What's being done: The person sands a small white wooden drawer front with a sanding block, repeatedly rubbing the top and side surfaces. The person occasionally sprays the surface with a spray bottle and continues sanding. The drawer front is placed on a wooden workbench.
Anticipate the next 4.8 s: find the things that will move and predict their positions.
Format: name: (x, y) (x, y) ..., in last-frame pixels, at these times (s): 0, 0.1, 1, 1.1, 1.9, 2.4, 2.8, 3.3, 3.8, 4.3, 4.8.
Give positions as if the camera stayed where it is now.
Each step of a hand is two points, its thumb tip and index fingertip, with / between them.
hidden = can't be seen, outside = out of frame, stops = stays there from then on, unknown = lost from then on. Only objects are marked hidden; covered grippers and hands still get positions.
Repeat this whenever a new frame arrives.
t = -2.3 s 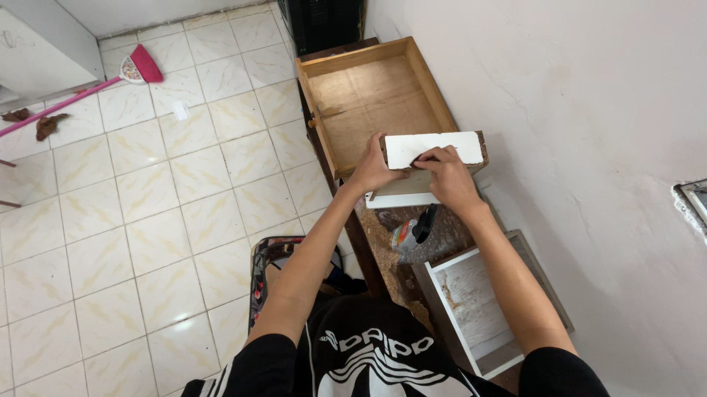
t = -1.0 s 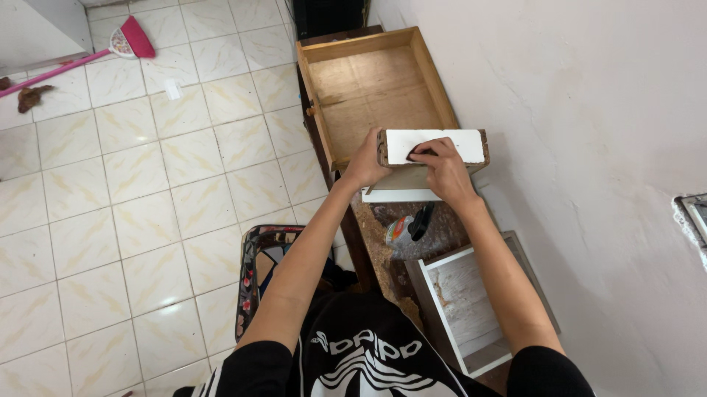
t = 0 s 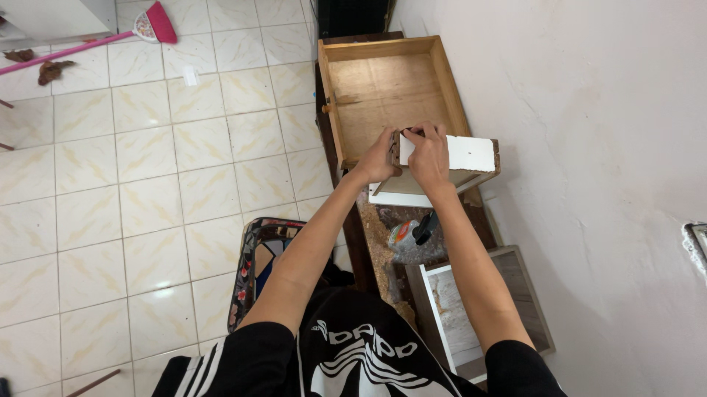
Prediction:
dark reddish folded sandpaper: (412, 132) (412, 134) (425, 143) (421, 139) (421, 141) (477, 147) (474, 170) (444, 159) (455, 142) (451, 151) (441, 160)
right hand: (421, 147)/(406, 132) (421, 151)/(406, 136) (435, 157)/(419, 144) (431, 152)/(416, 138) (427, 159)/(414, 141) (481, 159)/(470, 143) (485, 185)/(471, 168) (453, 181)/(440, 161) (457, 159)/(447, 142) (456, 163)/(446, 147) (452, 178)/(437, 160)

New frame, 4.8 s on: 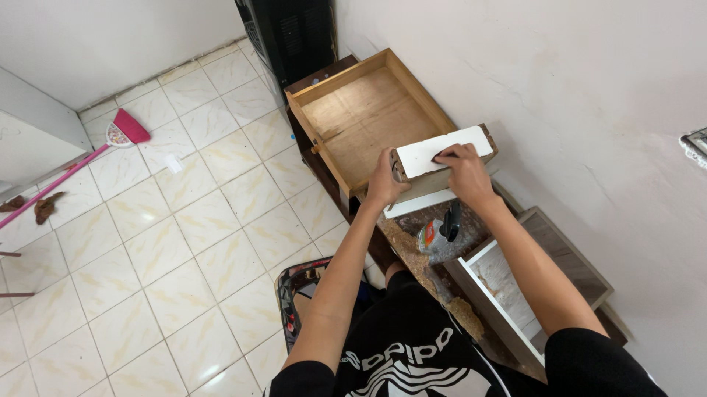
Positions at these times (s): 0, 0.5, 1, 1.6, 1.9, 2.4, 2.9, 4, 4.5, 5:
dark reddish folded sandpaper: (442, 158) (418, 167) (475, 141) (412, 159) (439, 169) (474, 139) (411, 160) (413, 160) (425, 148) (405, 141)
right hand: (457, 171)/(438, 159) (435, 182)/(415, 171) (486, 150)/(472, 140) (428, 171)/(408, 161) (455, 178)/(436, 171) (484, 148)/(471, 140) (426, 171)/(409, 163) (431, 172)/(409, 163) (441, 157)/(421, 149) (422, 151)/(401, 144)

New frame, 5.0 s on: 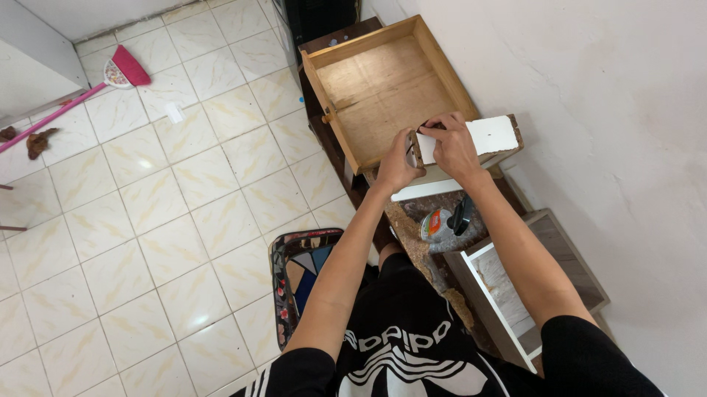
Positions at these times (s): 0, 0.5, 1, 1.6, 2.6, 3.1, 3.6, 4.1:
dark reddish folded sandpaper: (426, 128) (431, 145) (449, 168) (522, 191) (507, 214) (483, 241) (483, 205) (476, 212)
clear spray bottle with black trigger: (444, 224) (444, 224) (444, 224) (444, 224) (442, 227) (401, 257) (427, 255) (430, 256)
left hand: (425, 175)/(408, 128) (426, 176)/(411, 129) (428, 177)/(413, 130) (423, 205)/(404, 171) (471, 223)/(456, 201) (425, 245)/(425, 228) (470, 243)/(464, 228) (475, 245)/(465, 233)
right hand: (442, 141)/(422, 131) (447, 161)/(424, 148) (469, 179)/(443, 172) (531, 196)/(529, 180) (521, 214)/(511, 200) (494, 238)/(484, 227) (498, 207)/(484, 191) (488, 213)/(475, 198)

